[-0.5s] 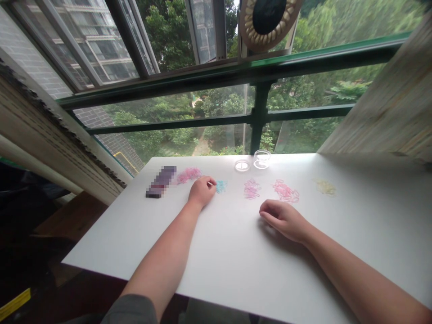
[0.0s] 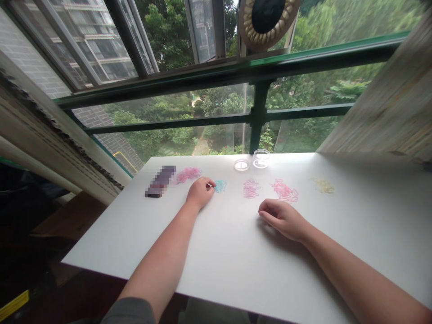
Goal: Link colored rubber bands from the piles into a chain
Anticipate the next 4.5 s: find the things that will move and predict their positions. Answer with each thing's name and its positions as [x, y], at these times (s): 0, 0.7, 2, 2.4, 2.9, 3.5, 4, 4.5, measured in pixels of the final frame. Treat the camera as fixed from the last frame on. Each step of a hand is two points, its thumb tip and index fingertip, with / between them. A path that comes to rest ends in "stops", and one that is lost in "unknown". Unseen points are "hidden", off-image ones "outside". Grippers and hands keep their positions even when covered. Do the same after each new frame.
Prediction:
right hand: [261, 213]/[263, 218] [224, 212]/[216, 200] [225, 211]/[219, 198] [229, 209]/[222, 197] stops

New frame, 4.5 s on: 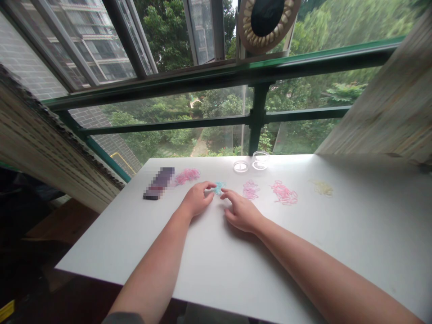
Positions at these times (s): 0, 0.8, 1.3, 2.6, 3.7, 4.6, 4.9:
left hand: [213, 194]/[217, 188] [206, 192]/[207, 184] [176, 191]/[174, 184] [178, 185]/[178, 183] [229, 201]/[229, 199] [232, 206]/[235, 206] [233, 206]/[235, 208]
right hand: [230, 211]/[221, 200] [230, 212]/[222, 202] [230, 216]/[235, 217] [230, 216]/[234, 217] [238, 212]/[236, 206] [235, 208]/[237, 208] [237, 208]/[238, 209]

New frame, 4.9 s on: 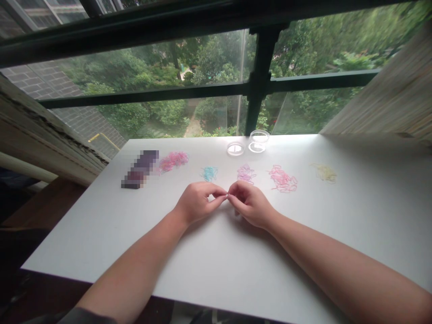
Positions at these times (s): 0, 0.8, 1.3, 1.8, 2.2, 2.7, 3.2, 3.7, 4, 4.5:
small blue rubber band: [227, 195] [210, 182] [207, 173] [207, 173] hidden hidden hidden hidden hidden hidden
left hand: [224, 197]/[227, 198] [208, 183]/[209, 183] [204, 175]/[206, 174] [205, 176]/[207, 173] [204, 176]/[206, 173] [206, 174]/[206, 171] [206, 173]/[205, 170] [205, 175]/[207, 172] [205, 175]/[209, 173] [204, 175]/[206, 170]
right hand: [229, 198]/[231, 199] [231, 198]/[230, 199] [230, 199]/[229, 200] [228, 199]/[221, 196] [214, 184]/[205, 171] [212, 184]/[210, 173] [207, 177]/[209, 173] [211, 175]/[212, 172] [213, 176]/[212, 171] [225, 182]/[219, 177]

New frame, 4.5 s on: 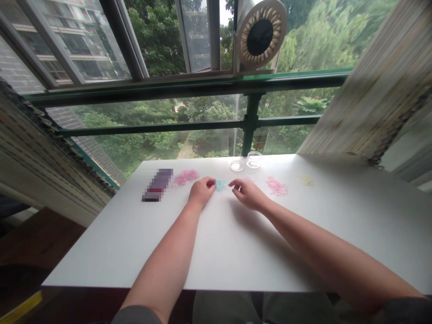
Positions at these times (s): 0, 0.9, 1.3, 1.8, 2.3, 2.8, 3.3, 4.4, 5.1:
left hand: [215, 187]/[216, 183] [196, 180]/[199, 176] [165, 181]/[166, 178] [179, 190]/[176, 187] [175, 190]/[173, 193] [176, 191]/[173, 192] [176, 191]/[174, 195] [179, 185]/[177, 188] [256, 202]/[250, 206]
right hand: [235, 190]/[229, 187] [238, 202]/[232, 201] [237, 206]/[234, 209] [238, 206]/[237, 209] [238, 206]/[237, 209] [238, 206]/[237, 209] [238, 206]/[237, 210] [237, 206]/[237, 209] [257, 203]/[256, 201]

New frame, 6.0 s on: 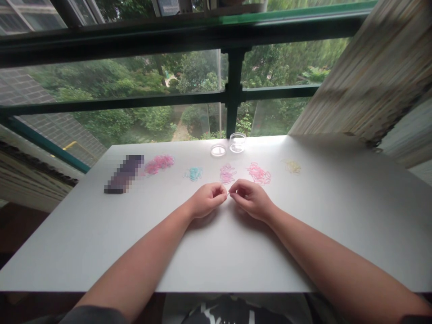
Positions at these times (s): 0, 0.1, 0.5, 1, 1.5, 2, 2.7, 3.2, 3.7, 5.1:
small purple rubber band: [228, 193] [229, 193] [229, 193] [229, 195] [229, 194] [229, 193] [224, 169] [224, 170] hidden hidden
left hand: [228, 197]/[224, 199] [228, 199]/[226, 197] [227, 195]/[226, 194] [228, 196]/[226, 197] [228, 195]/[226, 196] [228, 194]/[226, 195] [222, 171]/[224, 170] [221, 171]/[224, 170] [218, 170]/[221, 166] [148, 182]/[147, 177]
right hand: [233, 196]/[233, 196] [234, 195]/[233, 196] [234, 195]/[233, 196] [234, 197]/[232, 197] [234, 198]/[233, 198] [234, 198]/[233, 198] [238, 193]/[238, 193] [238, 191]/[237, 192] [239, 191]/[238, 193] [239, 188]/[243, 190]

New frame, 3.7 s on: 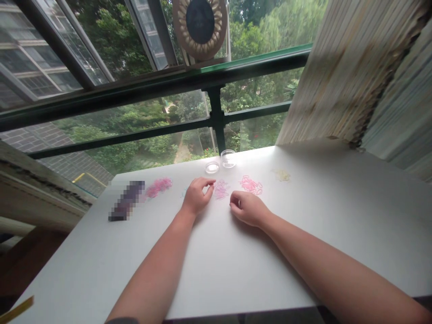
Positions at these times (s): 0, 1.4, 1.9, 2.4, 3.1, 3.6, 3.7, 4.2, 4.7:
left hand: [212, 187]/[215, 183] [150, 205]/[149, 201] [150, 202]/[151, 202] [146, 201]/[148, 202] [224, 205]/[226, 206] [224, 208]/[225, 209] [224, 208]/[226, 208] [225, 210]/[225, 209] [222, 210]/[223, 211]

